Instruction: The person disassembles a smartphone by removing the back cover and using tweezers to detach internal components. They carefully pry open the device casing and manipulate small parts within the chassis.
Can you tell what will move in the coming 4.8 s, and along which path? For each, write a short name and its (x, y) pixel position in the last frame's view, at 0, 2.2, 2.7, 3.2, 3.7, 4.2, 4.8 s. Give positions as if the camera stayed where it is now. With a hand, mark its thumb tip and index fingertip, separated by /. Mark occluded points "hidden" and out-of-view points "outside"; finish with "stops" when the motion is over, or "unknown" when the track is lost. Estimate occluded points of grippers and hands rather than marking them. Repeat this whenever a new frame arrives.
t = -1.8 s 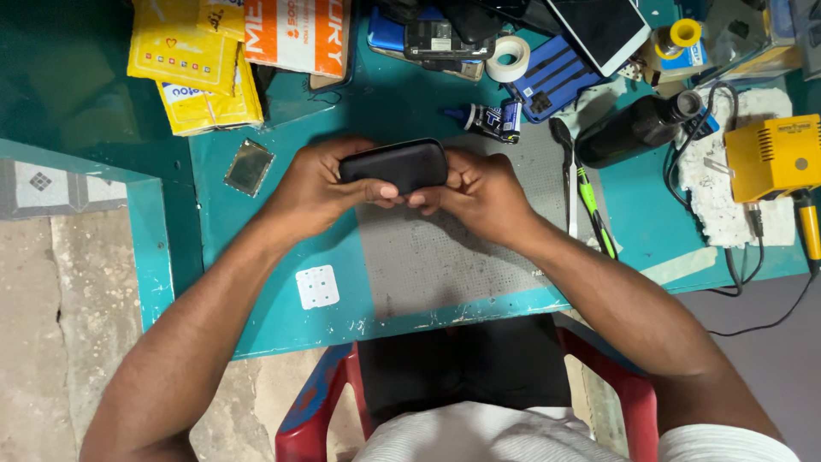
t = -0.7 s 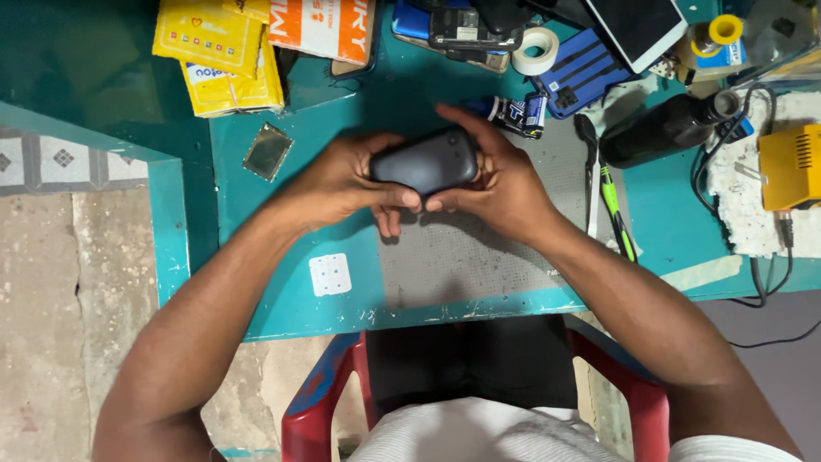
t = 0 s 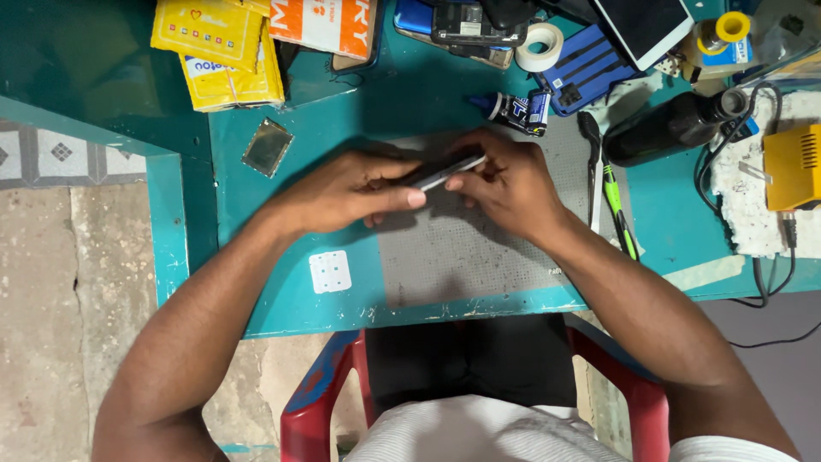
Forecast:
smartphone chassis with screen: hidden hidden hidden hidden (424, 157) (432, 144) (434, 134)
right hand: (444, 182)/(451, 155) (412, 216)/(433, 217) (413, 217)/(430, 217) (396, 212)/(419, 216) (491, 121)/(443, 143) (451, 171)/(442, 148) (450, 147)/(456, 114)

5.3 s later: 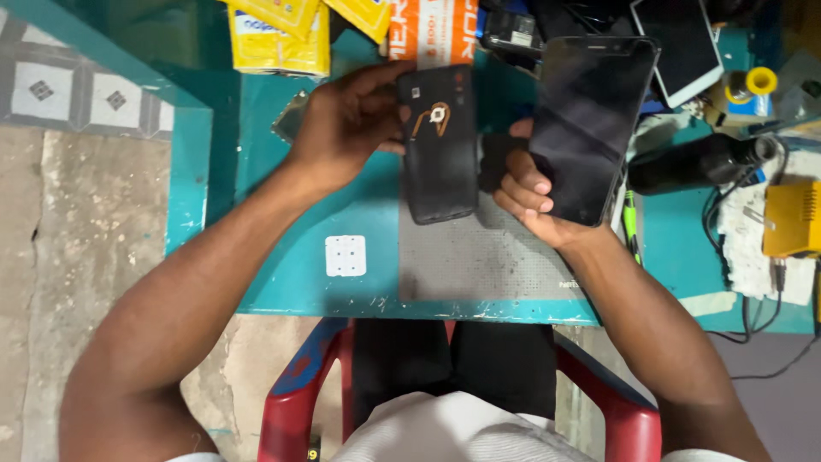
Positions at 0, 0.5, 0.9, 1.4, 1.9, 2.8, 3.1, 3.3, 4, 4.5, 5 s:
smartphone chassis with screen: (588, 128) (591, 142) (493, 133) (477, 134) (471, 133) (479, 122) (477, 120) (472, 107) (459, 120) (483, 120) (478, 133)
black smartphone back cover: (437, 144) (443, 162) (438, 181) (422, 186) (416, 183) (419, 197) (419, 197) (427, 196) (426, 198) (341, 179) (294, 197)
left hand: (404, 115)/(412, 65) (415, 130)/(432, 86) (424, 135)/(436, 118) (430, 136)/(435, 125) (429, 133)/(435, 121) (437, 148)/(441, 133) (436, 145)/(440, 131) (432, 137)/(434, 121) (431, 130)/(442, 98) (369, 132)/(375, 115) (295, 139)/(289, 126)
right hand: (571, 132)/(527, 136) (579, 141)/(518, 158) (531, 117)/(513, 109) (494, 139)/(505, 117) (485, 143)/(498, 126) (488, 144)/(505, 117) (489, 143)/(502, 113) (494, 142)/(500, 103) (482, 151)/(480, 110) (518, 144)/(509, 110) (505, 154)/(504, 123)

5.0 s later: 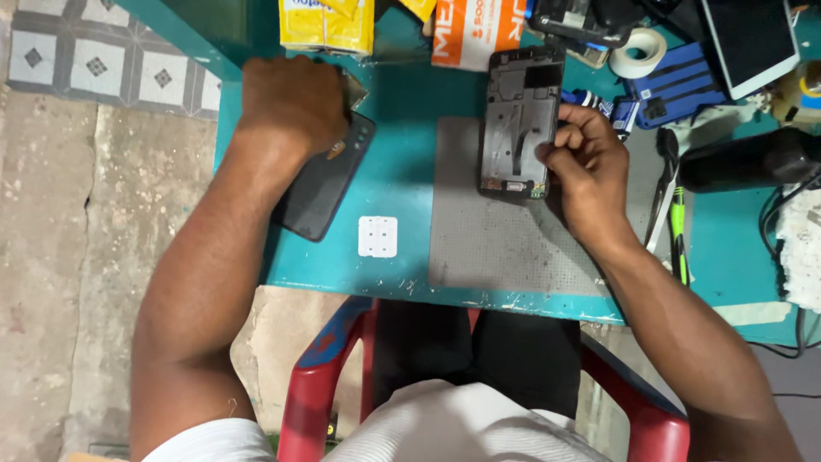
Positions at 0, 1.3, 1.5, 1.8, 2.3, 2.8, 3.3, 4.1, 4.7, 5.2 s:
smartphone chassis with screen: (521, 124) (517, 129) (521, 124) (541, 126) (534, 164) (528, 166) (522, 174) stops
metal tweezers: (658, 218) (658, 218) (658, 218) (658, 218) (658, 218) (647, 248) (582, 305) (531, 305) (522, 295) (520, 293)
left hand: (329, 120)/(323, 107) (390, 34)/(401, 26) (472, 127)/(456, 83) (488, 199)/(492, 128) (479, 234)/(491, 144) (479, 229)/(487, 146) (472, 236)/(493, 152) (475, 241)/(498, 157) stops
right hand: (548, 149)/(550, 115) (539, 147)/(543, 113) (545, 153)/(553, 119) (549, 166)/(569, 134) (577, 263)/(587, 230) (641, 261)/(656, 253) (577, 321)/(586, 297) (526, 294)/(535, 279) (519, 288)/(526, 274) (517, 285)/(524, 271)

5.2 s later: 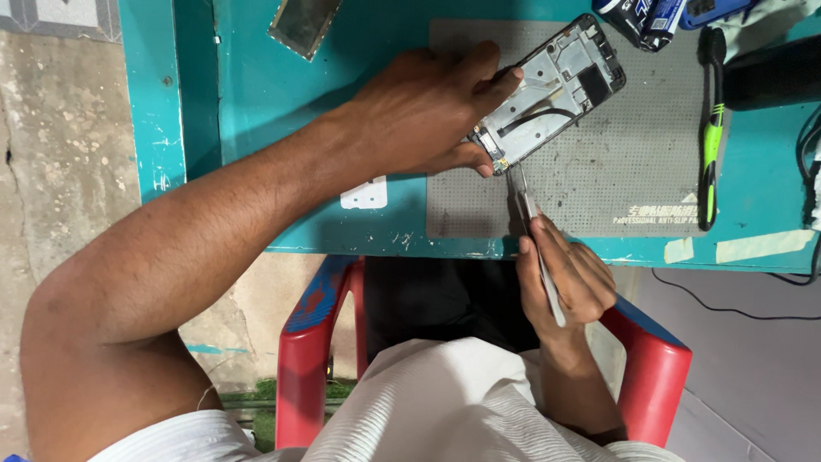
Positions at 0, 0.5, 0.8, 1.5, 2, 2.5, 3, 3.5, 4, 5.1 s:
metal tweezers: (538, 248) (543, 252) (544, 249) (534, 253) (534, 262) (530, 263) (537, 263) (539, 266) (618, 239) (651, 200)
left hand: (479, 180)/(510, 75) (479, 180)/(510, 74) (478, 178)/(508, 75) (478, 180)/(513, 78) (501, 218)/(518, 192) (495, 198)/(504, 200) (508, 163)/(505, 162) (498, 152)/(466, 146) (472, 120)/(489, 117) (504, 191)/(484, 151)
right hand: (530, 233)/(540, 219) (532, 232)/(544, 211) (527, 229)/(539, 205) (519, 245)/(537, 232) (521, 264)/(534, 249) (516, 269)/(529, 262) (524, 275)/(540, 255) (531, 277)/(546, 257) (607, 238)/(626, 223) (621, 190)/(647, 169)

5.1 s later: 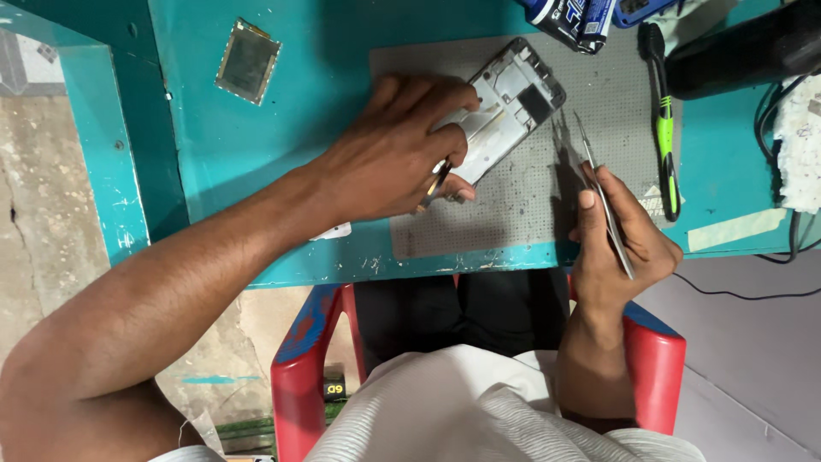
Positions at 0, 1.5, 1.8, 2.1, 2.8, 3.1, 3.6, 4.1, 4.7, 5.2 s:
smartphone chassis with screen: (494, 118) (499, 151) (523, 153) (527, 176) (529, 167) (519, 137) (485, 115) (480, 133) (487, 151) (487, 142)
metal tweezers: (604, 201) (597, 218) (608, 225) (617, 253) (597, 280) (593, 241) (639, 163) (614, 145) (605, 138) (605, 138)
left hand: (467, 205)/(443, 168) (455, 198)/(450, 189) (472, 185)/(457, 172) (477, 188)/(458, 182) (519, 213)/(486, 199) (514, 207)/(479, 188) (485, 193)/(455, 149) (502, 201)/(455, 91) (497, 189)/(473, 100) (495, 170)/(472, 99)
right hand: (586, 189)/(608, 166) (586, 203)/(599, 186) (596, 205)/(611, 189) (597, 231)/(613, 213) (567, 249)/(585, 225) (550, 219)/(568, 190) (606, 190)/(613, 159) (600, 197)/(579, 151) (502, 253)/(499, 171) (519, 203)/(515, 174)

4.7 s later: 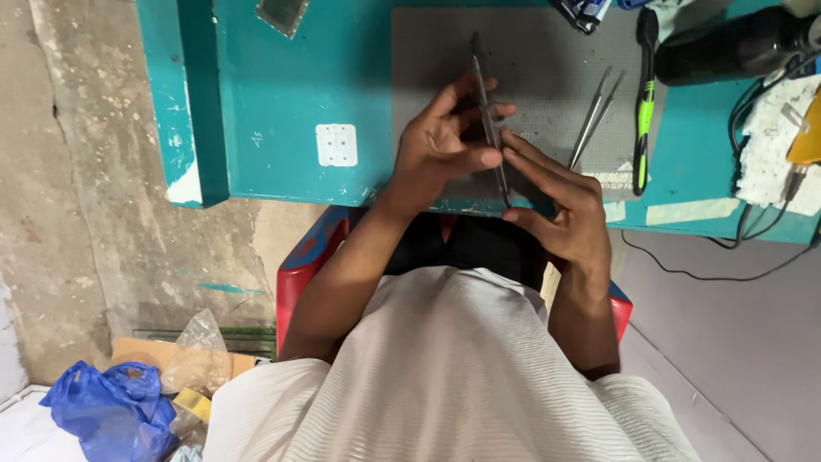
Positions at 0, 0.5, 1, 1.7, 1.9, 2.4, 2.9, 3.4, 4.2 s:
smartphone chassis with screen: (490, 122) (492, 114) (486, 110) (497, 132) (501, 136) (497, 134) (490, 125) (470, 113) (461, 103)
metal tweezers: (593, 122) (593, 122) (593, 122) (524, 198) (541, 162) (640, 199) (595, 247) (595, 252) (556, 252)
left hand: (495, 158)/(488, 76) (496, 141)/(488, 75) (496, 161)/(471, 61) (503, 196)/(490, 75) (504, 204)/(488, 79) (504, 193)/(488, 81) (498, 173)/(484, 77) (475, 137)/(461, 72) (443, 111)/(463, 79)
right hand: (491, 213)/(498, 141) (511, 172)/(511, 145) (574, 156)/(616, 133) (518, 194)/(542, 156) (535, 168)/(556, 146) (615, 209)/(619, 197) (558, 212)/(579, 193) (574, 223)/(601, 224) (527, 227)/(564, 233)

